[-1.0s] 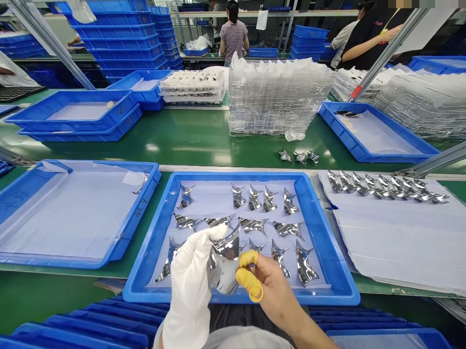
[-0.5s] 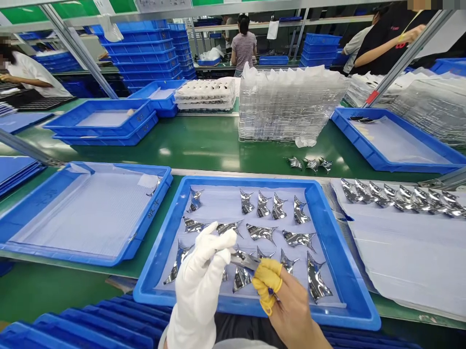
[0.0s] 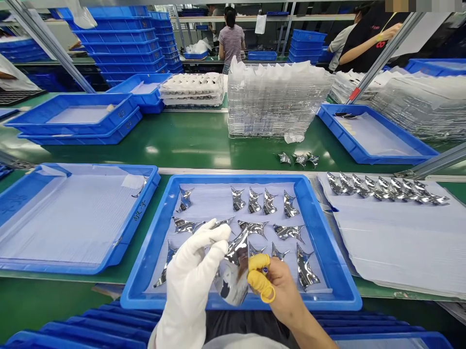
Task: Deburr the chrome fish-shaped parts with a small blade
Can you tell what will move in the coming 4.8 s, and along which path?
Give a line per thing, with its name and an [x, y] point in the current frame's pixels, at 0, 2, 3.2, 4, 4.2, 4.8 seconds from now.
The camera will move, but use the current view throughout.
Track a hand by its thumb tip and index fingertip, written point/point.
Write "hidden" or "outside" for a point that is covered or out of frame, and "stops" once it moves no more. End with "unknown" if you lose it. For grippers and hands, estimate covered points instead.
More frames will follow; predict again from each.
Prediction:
chrome fish-shaped part: [235, 269] [239, 274] [237, 261] [199, 198] stops
chrome fish-shaped part: [237, 200] [237, 200] [237, 200] [237, 200] [237, 200] [251, 212]
small deburring blade: [264, 271] [264, 261] [268, 260] [277, 246] [280, 245] [286, 233]
left hand: [223, 240]/[221, 231] [232, 243]/[234, 229] [225, 223]/[224, 222] [203, 188]/[198, 186] [208, 190]/[204, 185] [250, 194]/[250, 194]
right hand: [245, 273]/[248, 284] [247, 255]/[249, 270] [250, 256]/[251, 269] [257, 236]/[248, 249] [265, 236]/[252, 246] [275, 225]/[269, 242]

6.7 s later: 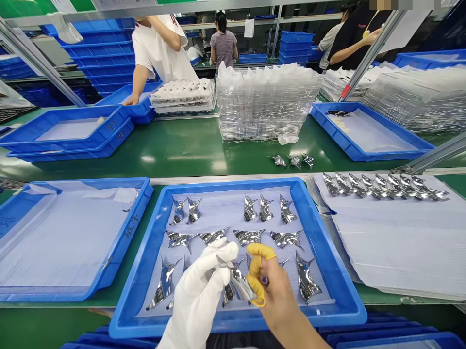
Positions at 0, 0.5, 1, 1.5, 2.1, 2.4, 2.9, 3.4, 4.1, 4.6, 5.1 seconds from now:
chrome fish-shaped part: [239, 280] [235, 290] [233, 295] [231, 287] [228, 291] [229, 293] [232, 292] [231, 295] [234, 296] [233, 277] [236, 263]
small deburring blade: [263, 279] [235, 272] [234, 276] [234, 269] [234, 271] [234, 273] [236, 272] [234, 272] [237, 271] [255, 315] [262, 299]
left hand: [229, 253]/[231, 245] [229, 259]/[227, 244] [222, 256]/[222, 239] [222, 267]/[229, 253] [218, 268]/[226, 254] [220, 271]/[228, 256] [226, 268]/[233, 255] [224, 268]/[235, 257] [227, 256]/[227, 240] [220, 257]/[219, 242] [215, 259]/[220, 253]
right hand: [248, 275]/[241, 254] [252, 288]/[227, 288] [247, 287]/[237, 316] [248, 283]/[223, 281] [247, 291]/[223, 286] [249, 288]/[221, 279] [242, 280]/[223, 284] [249, 288]/[224, 291] [243, 282]/[226, 277] [246, 300]/[235, 296] [251, 284]/[244, 290]

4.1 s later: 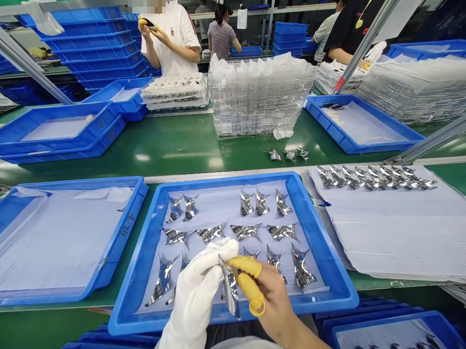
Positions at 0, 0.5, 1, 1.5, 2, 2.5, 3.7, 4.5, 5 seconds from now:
chrome fish-shaped part: [230, 288] [229, 269] [232, 256] [227, 255] [238, 257] [228, 282] [230, 273] [231, 276] [225, 267]
small deburring blade: [232, 264] [250, 305] [257, 289] [256, 297] [259, 275] [261, 275] [264, 266] [265, 261] [258, 269]
left hand: [223, 250]/[223, 234] [215, 251]/[214, 237] [211, 253]/[215, 247] [221, 254]/[212, 237] [225, 274]/[230, 259] [213, 234]/[212, 232] [220, 230]/[218, 225] unknown
right hand: [238, 274]/[221, 270] [241, 291]/[231, 287] [246, 276]/[239, 281] [246, 278]/[238, 275] [247, 267]/[242, 279] [238, 274]/[241, 279] [245, 263]/[246, 274] [234, 250]/[247, 269] [234, 269]/[241, 278]

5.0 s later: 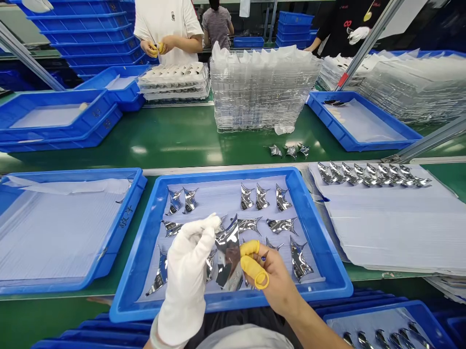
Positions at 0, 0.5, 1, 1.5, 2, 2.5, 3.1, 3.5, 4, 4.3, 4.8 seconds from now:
chrome fish-shaped part: [229, 257] [217, 254] [207, 230] [207, 210] [207, 198] stops
chrome fish-shaped part: [246, 197] [246, 197] [246, 197] [246, 197] [243, 196] [213, 240] [228, 243] [253, 231] [257, 244] [243, 246] [221, 261]
small deburring blade: [262, 259] [249, 261] [230, 228] [233, 235] [237, 243] [242, 253] [258, 277] [285, 269] [276, 271] [260, 274] [247, 254]
left hand: [212, 225]/[212, 221] [201, 239]/[199, 233] [163, 218]/[165, 212] [134, 228]/[143, 226] [168, 221]/[174, 216] [204, 237]/[206, 221] [202, 228]/[219, 228] [238, 213]/[247, 219] [236, 248]/[244, 232] [217, 256]/[223, 241] [212, 246]/[213, 232]
right hand: [239, 258]/[245, 267] [226, 258]/[230, 270] [205, 233]/[214, 240] unknown

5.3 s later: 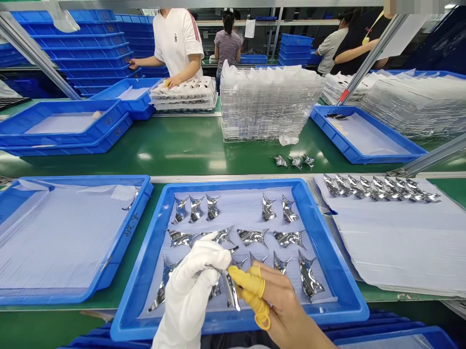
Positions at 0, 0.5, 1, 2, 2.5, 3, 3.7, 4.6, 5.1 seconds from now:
chrome fish-shaped part: [231, 288] [233, 290] [227, 289] [234, 293] [238, 282] [234, 261] [240, 256] [245, 290] [237, 286]
small deburring blade: [233, 272] [235, 272] [232, 273] [236, 271] [253, 263] [256, 298] [266, 293] [275, 282] [265, 263]
left hand: [224, 264]/[228, 253] [226, 268]/[226, 253] [223, 255]/[219, 235] [222, 271]/[231, 267] [228, 266]/[229, 254] [223, 246]/[222, 241] [234, 247]/[222, 231] [227, 239]/[222, 234] [227, 236]/[223, 233]
right hand: [244, 283]/[240, 313] [248, 282]/[239, 313] [243, 286]/[241, 316] [244, 281]/[232, 308] [243, 273]/[232, 263] [252, 282]/[236, 284] [257, 278]/[245, 282] [253, 280]/[255, 290] [250, 266]/[251, 277]

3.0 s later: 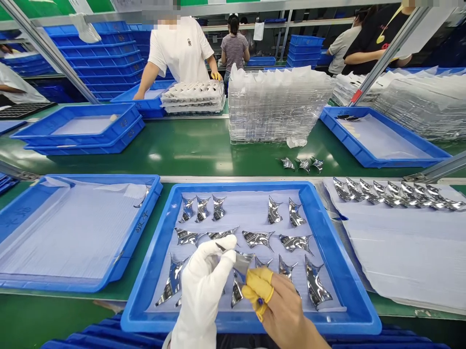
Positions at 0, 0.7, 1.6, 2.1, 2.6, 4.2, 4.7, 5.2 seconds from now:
chrome fish-shaped part: [239, 261] [246, 257] [254, 291] [242, 285] [243, 276] [254, 269] [243, 257] [220, 246]
small deburring blade: [260, 301] [270, 296] [279, 285] [270, 265] [278, 272] [275, 278] [269, 272] [259, 257]
left hand: [228, 247]/[227, 242] [239, 248]/[228, 232] [233, 239]/[227, 235] [233, 236]/[228, 234] [233, 235]/[228, 225] [226, 237]/[225, 232] [226, 250]/[223, 245] [219, 227]/[215, 227]
right hand: [256, 284]/[241, 285] [261, 280]/[249, 283] [258, 281]/[259, 292] [255, 267]/[255, 279] [254, 269]/[257, 282] [249, 270]/[256, 286] [247, 264]/[252, 283] [237, 253]/[242, 267]

